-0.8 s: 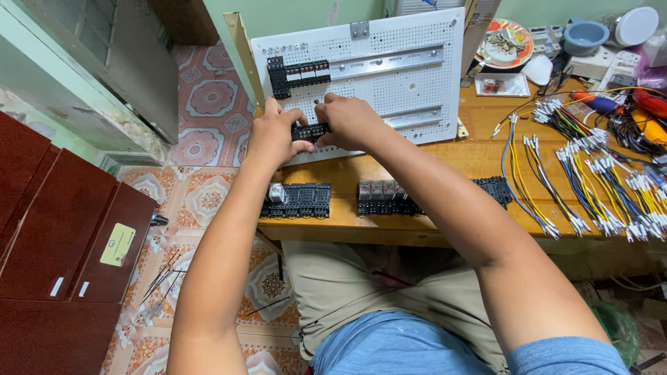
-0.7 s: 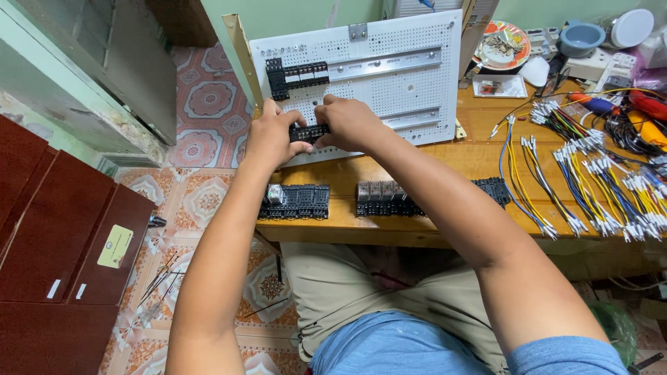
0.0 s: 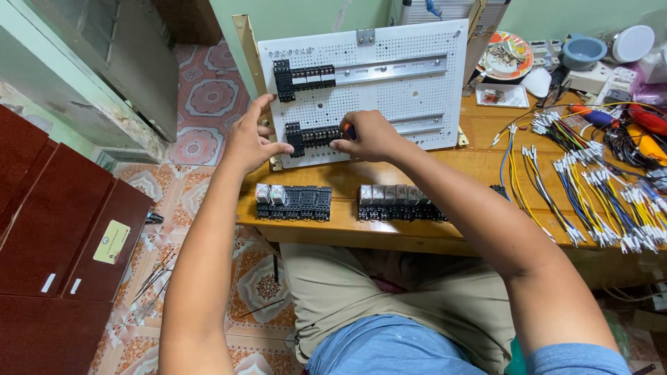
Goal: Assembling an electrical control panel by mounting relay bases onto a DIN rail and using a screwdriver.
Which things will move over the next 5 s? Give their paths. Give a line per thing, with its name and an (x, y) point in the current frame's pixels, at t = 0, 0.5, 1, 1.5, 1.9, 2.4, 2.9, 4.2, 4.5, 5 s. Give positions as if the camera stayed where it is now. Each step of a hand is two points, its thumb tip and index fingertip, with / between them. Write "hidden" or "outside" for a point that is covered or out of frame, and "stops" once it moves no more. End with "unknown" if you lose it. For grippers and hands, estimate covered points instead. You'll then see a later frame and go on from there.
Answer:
blue and orange screwdriver: (349, 130) (367, 105) (357, 99) (376, 103) (446, 170) (433, 222) (550, 148) hidden (446, 195) (446, 195)
left hand: (292, 150)/(270, 97) (290, 125)/(260, 85) (296, 121)/(272, 78) (297, 137)/(272, 88) (367, 203)/(350, 155) (392, 226)/(392, 209) (384, 220)/(376, 206) (394, 216)/(376, 191) (390, 222)/(370, 214) (404, 227)/(380, 214)
right hand: (336, 143)/(343, 130) (348, 110)/(353, 98) (329, 103)/(336, 70) (344, 115)/(348, 75) (401, 141)/(384, 130) (411, 230)/(415, 186) (472, 145)/(467, 116) (393, 160)/(391, 135) (283, 199)/(281, 176) (265, 209)/(269, 187)

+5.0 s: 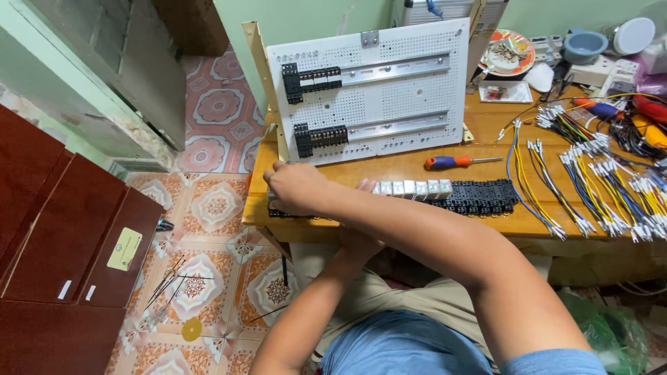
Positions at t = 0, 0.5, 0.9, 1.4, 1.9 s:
clear relay on black socket base: (274, 202) (255, 159) (366, 31) (349, 65) (349, 78)
right hand: (273, 205)/(276, 183) (254, 155)/(263, 145) (373, 35)/(373, 8) (352, 70)/(354, 52) (349, 97)/(343, 62)

